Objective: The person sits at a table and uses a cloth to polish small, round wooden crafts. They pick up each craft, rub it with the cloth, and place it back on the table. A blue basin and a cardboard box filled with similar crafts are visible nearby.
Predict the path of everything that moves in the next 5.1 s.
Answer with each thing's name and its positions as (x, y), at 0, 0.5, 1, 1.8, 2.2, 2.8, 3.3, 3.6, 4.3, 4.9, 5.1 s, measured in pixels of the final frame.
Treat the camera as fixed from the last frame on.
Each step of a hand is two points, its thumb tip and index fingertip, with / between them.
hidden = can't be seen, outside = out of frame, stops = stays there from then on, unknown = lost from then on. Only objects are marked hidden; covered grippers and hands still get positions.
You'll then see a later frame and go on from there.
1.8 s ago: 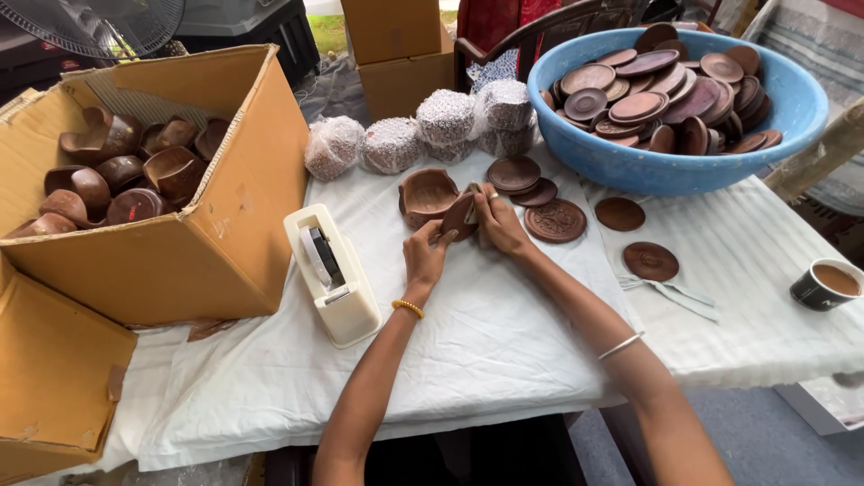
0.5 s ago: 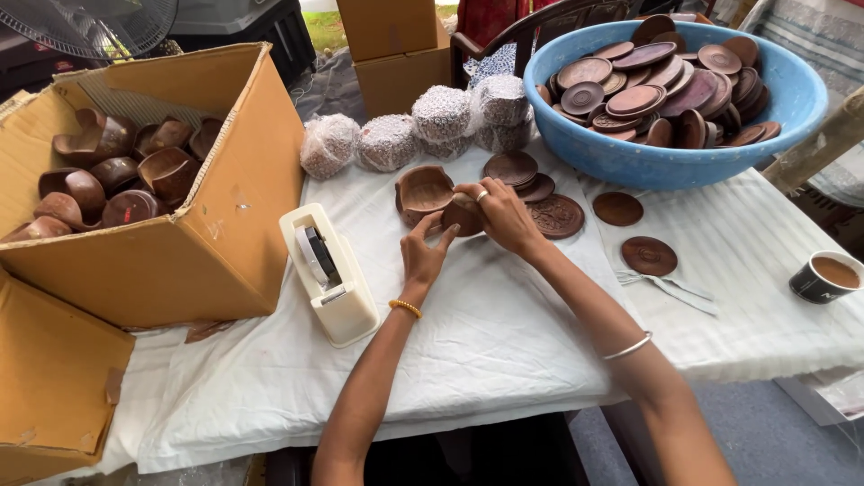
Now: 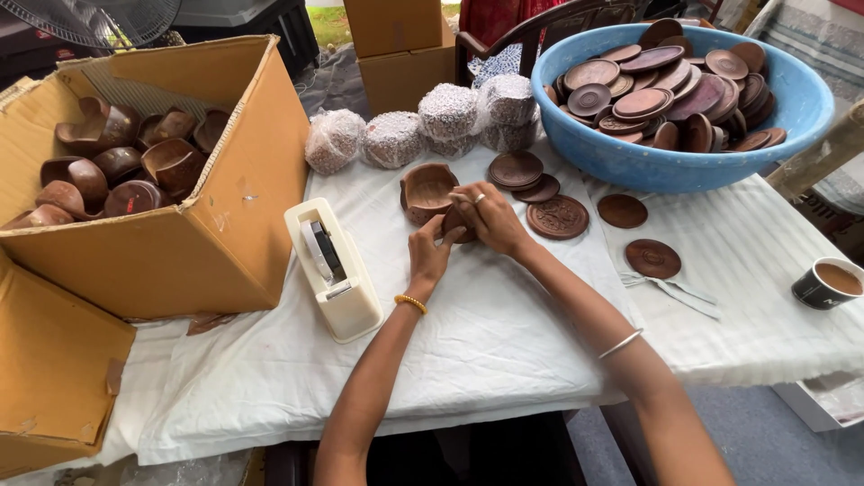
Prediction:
small beige polishing cloth: (459, 201) (461, 206) (473, 215) (454, 213) (475, 206) (477, 227) (444, 205) (488, 199) (462, 188) (448, 213) (458, 209)
left hand: (461, 229)/(456, 218) (466, 229)/(457, 211) (461, 226)/(455, 219) (464, 228)/(464, 213) (456, 218)/(455, 210) (421, 216)/(442, 207) (419, 215)/(449, 200) (420, 215)/(438, 198) (419, 213)/(458, 200) (407, 208)/(450, 190) (427, 212)/(464, 200)
right hand: (462, 204)/(453, 192) (462, 217)/(452, 208) (474, 202)/(467, 197) (452, 225)/(442, 208) (477, 197)/(469, 184) (438, 238)/(430, 204) (442, 225)/(440, 191) (437, 227)/(424, 199) (463, 202)/(463, 166) (452, 215)/(457, 175) (464, 198)/(464, 164)

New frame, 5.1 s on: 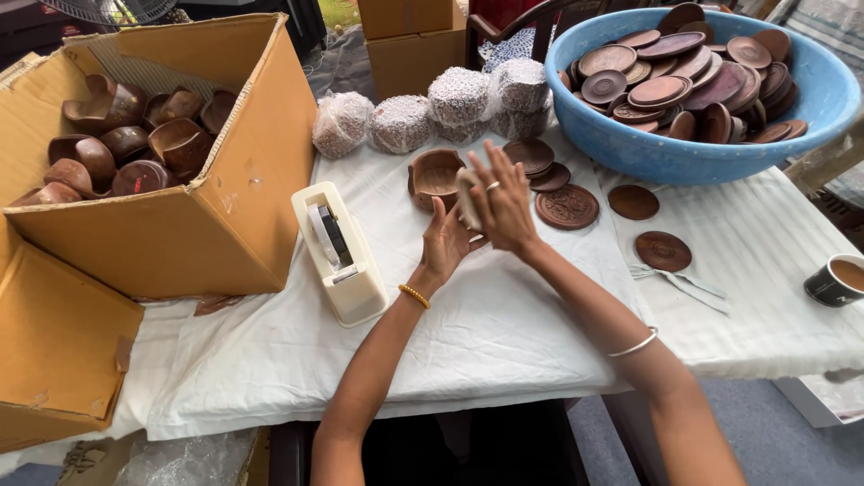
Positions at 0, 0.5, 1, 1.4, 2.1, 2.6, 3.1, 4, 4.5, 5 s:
small beige polishing cloth: (467, 197) (466, 199) (489, 187) (473, 177) (442, 179) (455, 169) (441, 186) (470, 171) (484, 209) (484, 196)
round carved wooden coaster: (468, 219) (471, 226) (471, 205) (467, 199) (455, 214) (459, 212) (457, 216) (474, 217) (475, 217) (482, 219)
left hand: (435, 200)/(474, 188) (454, 207)/(485, 200) (476, 213)/(475, 193) (449, 198)/(466, 188) (436, 202)/(459, 187) (449, 206)/(465, 187) (453, 203)/(471, 198) (489, 235)/(480, 192) (485, 236)/(480, 200) (494, 232)/(484, 207)
right hand: (474, 186)/(475, 151) (465, 196)/(460, 177) (488, 182)/(496, 166) (479, 194)/(482, 173) (453, 211)/(438, 187) (454, 201)/(447, 172) (447, 229)/(430, 202) (476, 195)/(473, 165) (485, 184)/(473, 190) (480, 189)/(495, 188)

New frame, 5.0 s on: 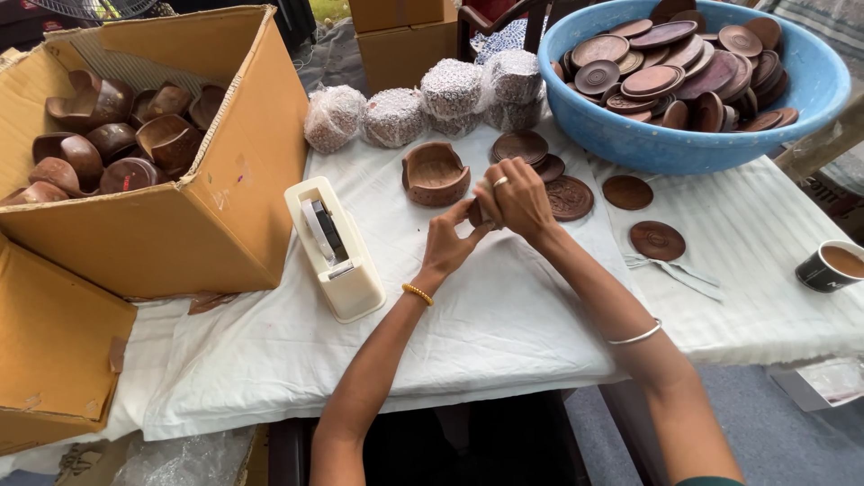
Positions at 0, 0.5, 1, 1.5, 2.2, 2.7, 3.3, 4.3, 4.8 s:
small beige polishing cloth: (483, 189) (465, 192) (483, 183) (459, 186) (448, 196) (477, 176) (447, 200) (451, 198) (483, 195)
round carved wooden coaster: (481, 212) (467, 213) (469, 203) (458, 209) (461, 214) (469, 202) (457, 218) (458, 218) (466, 204)
left hand: (493, 226)/(482, 200) (477, 223)/(472, 199) (474, 217)/(461, 195) (466, 214)/(459, 203) (468, 222)/(463, 214) (475, 217)/(465, 200) (464, 224)/(459, 213) (467, 218)/(463, 207) (468, 221)/(460, 205)
right hand: (479, 181)/(494, 181) (464, 193)/(461, 183) (478, 182)/(487, 175) (461, 194)/(458, 178) (454, 213)/(443, 188) (473, 183)/(476, 169) (451, 211)/(444, 191) (455, 204)/(447, 185) (483, 179)/(480, 176)

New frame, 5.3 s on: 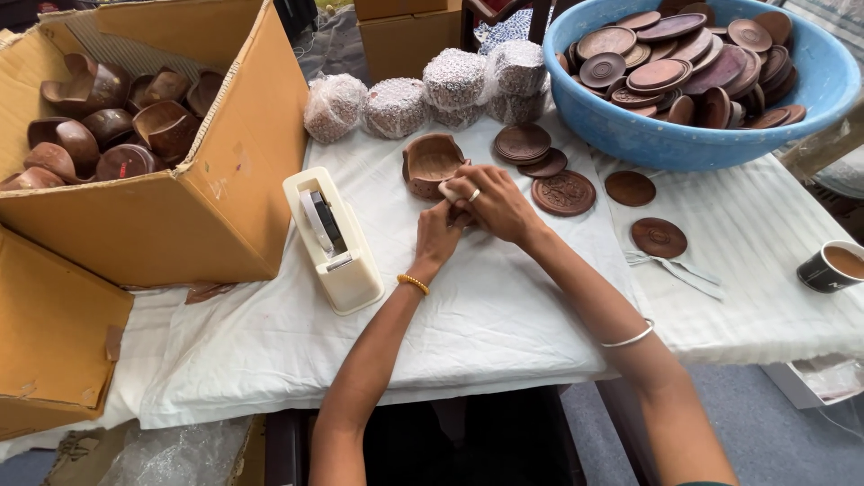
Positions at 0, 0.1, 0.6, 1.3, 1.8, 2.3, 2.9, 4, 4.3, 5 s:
small beige polishing cloth: (451, 192) (458, 181) (452, 188) (498, 186) (465, 174) (451, 187) (436, 193) (520, 145) (554, 180) (554, 180)
round carved wooden coaster: (460, 211) (462, 203) (463, 209) (474, 196) (464, 202) (446, 194) (448, 197) (450, 200) (422, 179) (443, 159)
left hand: (468, 213)/(462, 207) (472, 211)/(464, 201) (472, 208)/(464, 197) (474, 208)/(464, 191) (470, 208)/(462, 195) (413, 174)/(437, 155) (393, 179)/(458, 156) (438, 181)/(446, 175) (412, 162)/(401, 142) (447, 162)/(417, 134)
right hand: (457, 203)/(447, 183) (465, 187)/(457, 175) (469, 198)/(455, 181) (489, 174)/(485, 163) (470, 183)/(465, 166) (463, 193)/(457, 175) (441, 221)/(428, 195) (523, 157)/(509, 148) (555, 163)/(555, 152) (556, 164)/(554, 151)

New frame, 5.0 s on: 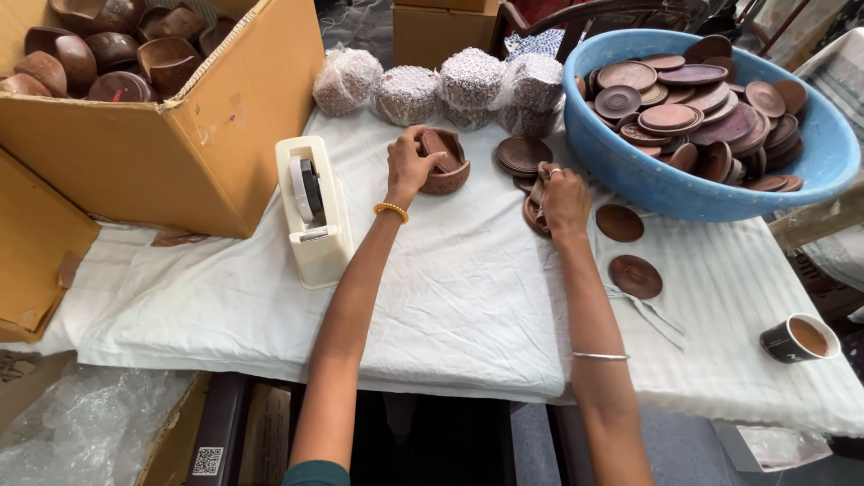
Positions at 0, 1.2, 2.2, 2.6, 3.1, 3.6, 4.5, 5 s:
small beige polishing cloth: (540, 194) (568, 178) (485, 164) (474, 161) (499, 163) (452, 176) (456, 190) (499, 184)
round dark wooden coaster: (524, 154) (535, 152) (457, 199) (477, 193) (480, 185) (461, 201) (461, 201) (475, 189)
left hand: (443, 156)/(420, 123) (530, 175)/(526, 145) (460, 200)/(458, 189) (473, 201)/(466, 185) (470, 198)/(462, 175) (462, 203)/(456, 201) (462, 199)/(456, 187) (462, 199)/(457, 189)
right hand: (545, 180)/(546, 167) (580, 152)/(584, 148) (467, 192)/(446, 172) (486, 179)/(466, 155) (498, 175)/(491, 149) (461, 194)/(443, 173) (471, 194)/(459, 177) (499, 174)/(495, 159)

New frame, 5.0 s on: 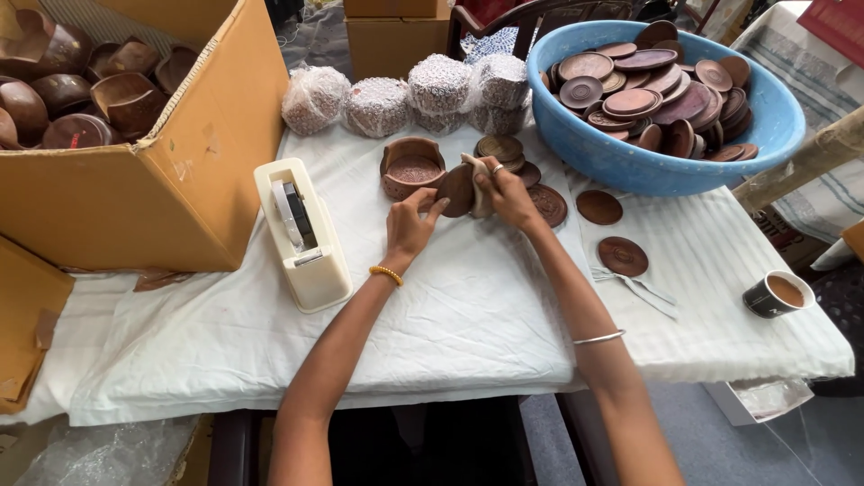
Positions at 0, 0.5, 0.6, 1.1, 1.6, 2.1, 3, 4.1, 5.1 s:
small beige polishing cloth: (478, 182) (431, 191) (451, 174) (421, 199) (446, 172) (439, 182) (436, 192) (432, 185) (458, 177)
round dark wooden coaster: (456, 190) (446, 212) (449, 204) (443, 218) (451, 208) (437, 206) (443, 186) stops
left hand: (444, 201)/(438, 192) (451, 214)/(445, 204) (455, 212)/(446, 192) (455, 219)/(447, 203) (457, 215)/(453, 196) (429, 188)/(442, 203) (411, 186)/(437, 188) (410, 185)/(436, 189) (431, 189)/(444, 183)
right hand: (477, 173)/(471, 158) (445, 199)/(428, 178) (456, 185)/(447, 166) (443, 208)/(422, 183) (456, 184)/(450, 170) (449, 199)/(444, 165) (438, 200)/(434, 184) (431, 215)/(419, 199) (455, 194)/(448, 177)

